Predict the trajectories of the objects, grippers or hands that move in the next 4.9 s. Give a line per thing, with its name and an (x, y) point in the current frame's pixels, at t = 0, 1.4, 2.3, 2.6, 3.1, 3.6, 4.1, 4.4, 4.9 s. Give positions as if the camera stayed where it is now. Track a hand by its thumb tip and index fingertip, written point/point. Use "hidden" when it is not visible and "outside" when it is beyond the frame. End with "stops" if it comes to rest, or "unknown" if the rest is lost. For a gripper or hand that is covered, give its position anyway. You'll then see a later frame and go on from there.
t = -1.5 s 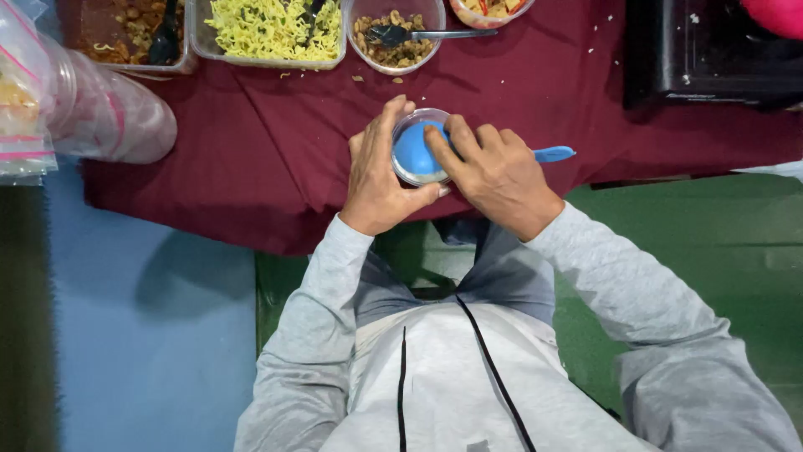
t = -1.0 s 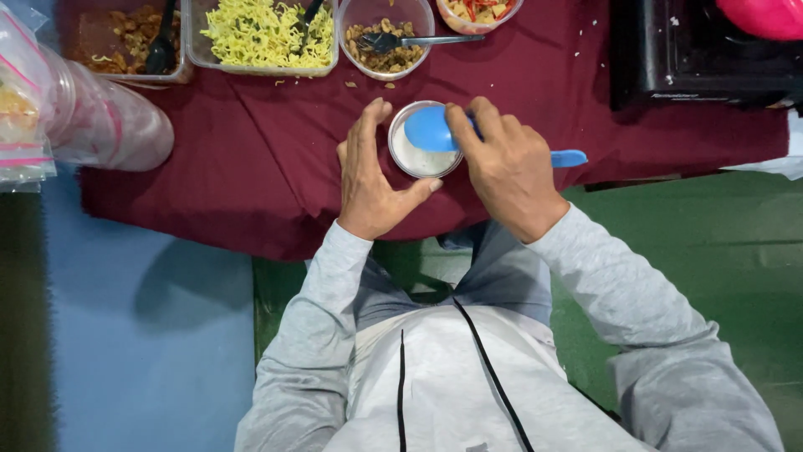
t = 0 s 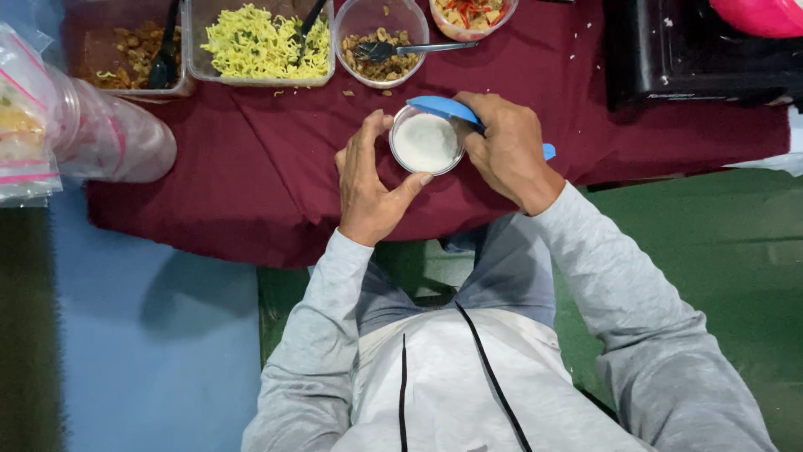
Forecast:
blue plastic rice paddle: (448, 108) (428, 129) (449, 104) (447, 115) (445, 130) (423, 134) (424, 138) (420, 141) (430, 131)
left hand: (431, 175)/(380, 115) (443, 177)/(394, 114) (441, 178)/(393, 118) (427, 165)/(385, 111) (450, 194)/(390, 114) (448, 190)/(394, 117) (448, 190)/(393, 119) (445, 187)/(394, 118) (438, 175)/(388, 114)
right hand: (458, 124)/(450, 96) (463, 132)/(445, 112) (468, 122)/(459, 96) (467, 132)/(459, 109) (480, 125)/(464, 108) (457, 132)/(434, 110) (461, 136)/(440, 117) (445, 144)/(430, 121) (459, 133)/(443, 112)

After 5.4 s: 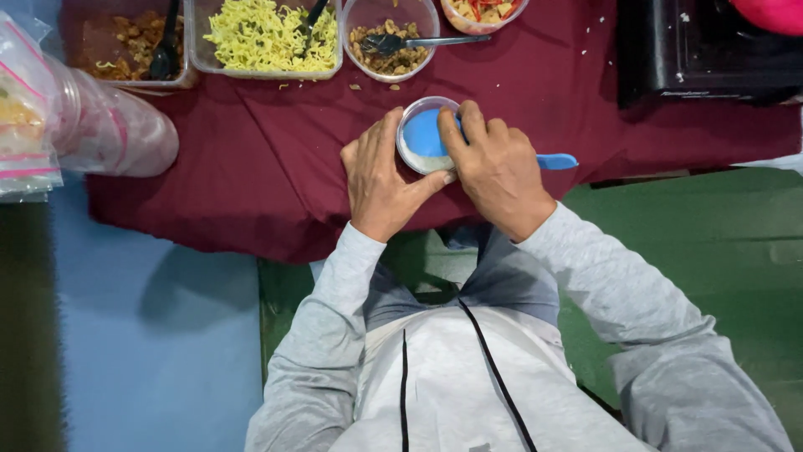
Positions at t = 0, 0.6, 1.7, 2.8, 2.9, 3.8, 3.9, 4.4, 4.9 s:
blue plastic rice paddle: (430, 133) (441, 127) (464, 123) (441, 122) (441, 122) (454, 106) (455, 111) (447, 123) (430, 129)
left hand: (455, 178)/(399, 110) (451, 176)/(394, 109) (453, 176)/(391, 111) (453, 171)/(400, 111) (454, 171)/(401, 111) (449, 168)/(397, 112) (443, 167)/(393, 110) (455, 178)/(396, 108) (453, 174)/(396, 111)
right hand: (465, 137)/(442, 110) (473, 130)/(454, 108) (490, 138)/(481, 105) (477, 124)/(456, 101) (479, 123)/(457, 101) (484, 131)/(467, 97) (485, 135)/(470, 106) (486, 114)/(464, 98) (459, 124)/(448, 103)

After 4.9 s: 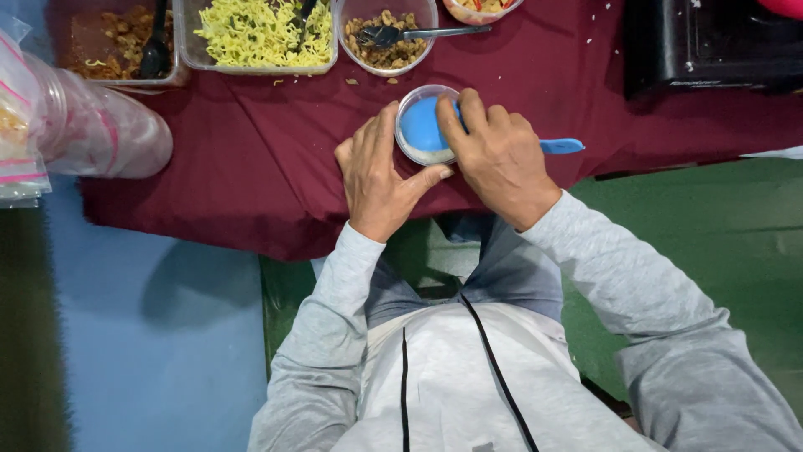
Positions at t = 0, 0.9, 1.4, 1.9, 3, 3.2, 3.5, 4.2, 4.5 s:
blue plastic rice paddle: (429, 124) (438, 121) (431, 123) (469, 93) (490, 142) (472, 151) (455, 163) (462, 149) (452, 156)
small clear cup of white rice: (432, 126) (436, 122) (435, 119) (441, 118) (446, 154) stops
left hand: (453, 171)/(393, 107) (447, 165)/(395, 109) (441, 159)/(394, 108) (442, 159)/(398, 110) (453, 221)/(422, 109) (450, 213)/(420, 108) (452, 208)/(425, 113) (447, 206)/(418, 114) (448, 205)/(423, 123)
right hand: (458, 119)/(447, 97) (461, 114)/(448, 95) (456, 110)/(439, 98) (493, 116)/(484, 77) (515, 150)/(510, 137) (503, 145)/(504, 134) (481, 156)/(490, 151) (481, 132)/(501, 134) (467, 142)/(487, 134)

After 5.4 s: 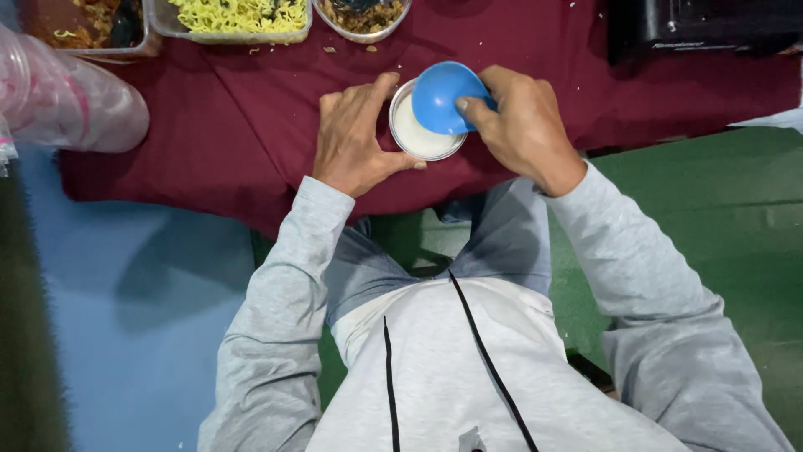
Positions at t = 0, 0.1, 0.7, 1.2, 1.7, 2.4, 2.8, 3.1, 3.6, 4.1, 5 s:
blue plastic rice paddle: (449, 99) (450, 109) (436, 129) (441, 107) (433, 121) (444, 106) (439, 114) (428, 127) (436, 92) (437, 92) (425, 123)
right hand: (464, 100)/(492, 113) (463, 111)/(479, 113) (453, 109)/(475, 106) (465, 97)/(482, 93) (446, 105)/(468, 98) (457, 108)/(481, 116) (457, 100)/(467, 91) (441, 111)/(463, 102) (460, 81)/(479, 82) (456, 95)/(482, 107) (441, 109)/(465, 102)

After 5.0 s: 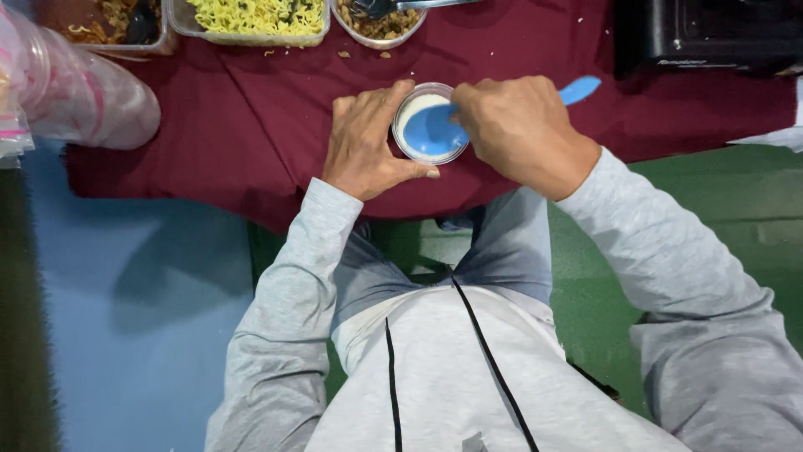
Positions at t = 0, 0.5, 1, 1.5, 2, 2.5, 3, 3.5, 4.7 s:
blue plastic rice paddle: (437, 129) (433, 129) (444, 90) (455, 108) (439, 127) (453, 118) (450, 95) (435, 125) (450, 110)
left hand: (439, 184)/(410, 87) (440, 181)/(409, 86) (440, 177)/(405, 80) (435, 172)/(402, 76) (438, 172)/(406, 82) (437, 170)/(408, 83) (438, 169)/(408, 83) (438, 164)/(409, 81) (437, 177)/(400, 74)
right hand: (453, 117)/(477, 111) (456, 122)/(472, 114) (457, 95)/(488, 107) (477, 106)/(501, 107) (455, 113)/(476, 107) (473, 96)/(493, 98) (473, 95)/(489, 83) (469, 121)/(468, 121) (470, 104)/(491, 96)

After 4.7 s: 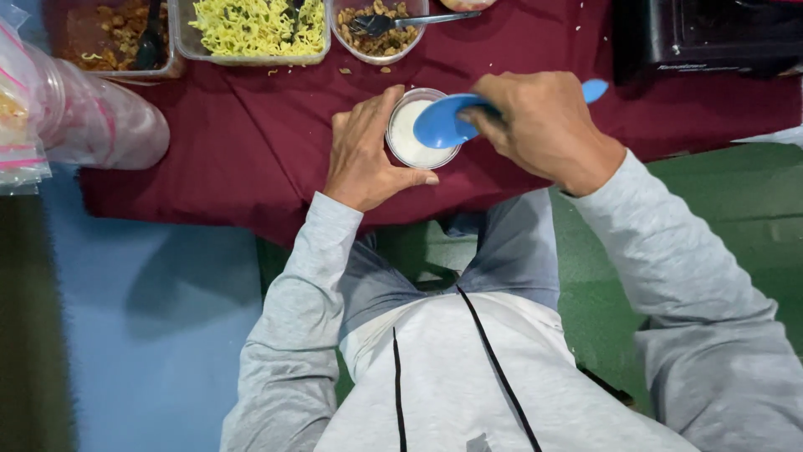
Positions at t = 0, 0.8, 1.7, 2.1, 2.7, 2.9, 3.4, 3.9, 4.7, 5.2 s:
blue plastic rice paddle: (449, 122) (434, 141) (436, 125) (449, 72) (458, 110) (458, 115) (437, 139) (437, 129) (445, 96) (452, 101)
left hand: (439, 187)/(399, 88) (442, 188)/(404, 92) (440, 179)/(402, 93) (441, 179)/(410, 96) (437, 185)/(401, 89) (439, 184)/(403, 91) (440, 187)/(405, 95) (440, 186)/(407, 97) (437, 180)/(407, 94) (430, 167)/(399, 87)
right hand: (469, 115)/(490, 106) (442, 129)/(469, 116) (453, 120)/(475, 108) (460, 103)/(488, 97) (460, 142)/(472, 128) (481, 123)/(484, 113) (452, 129)/(478, 123) (453, 123)/(480, 115) (468, 99)/(475, 89) (464, 113)/(470, 117)

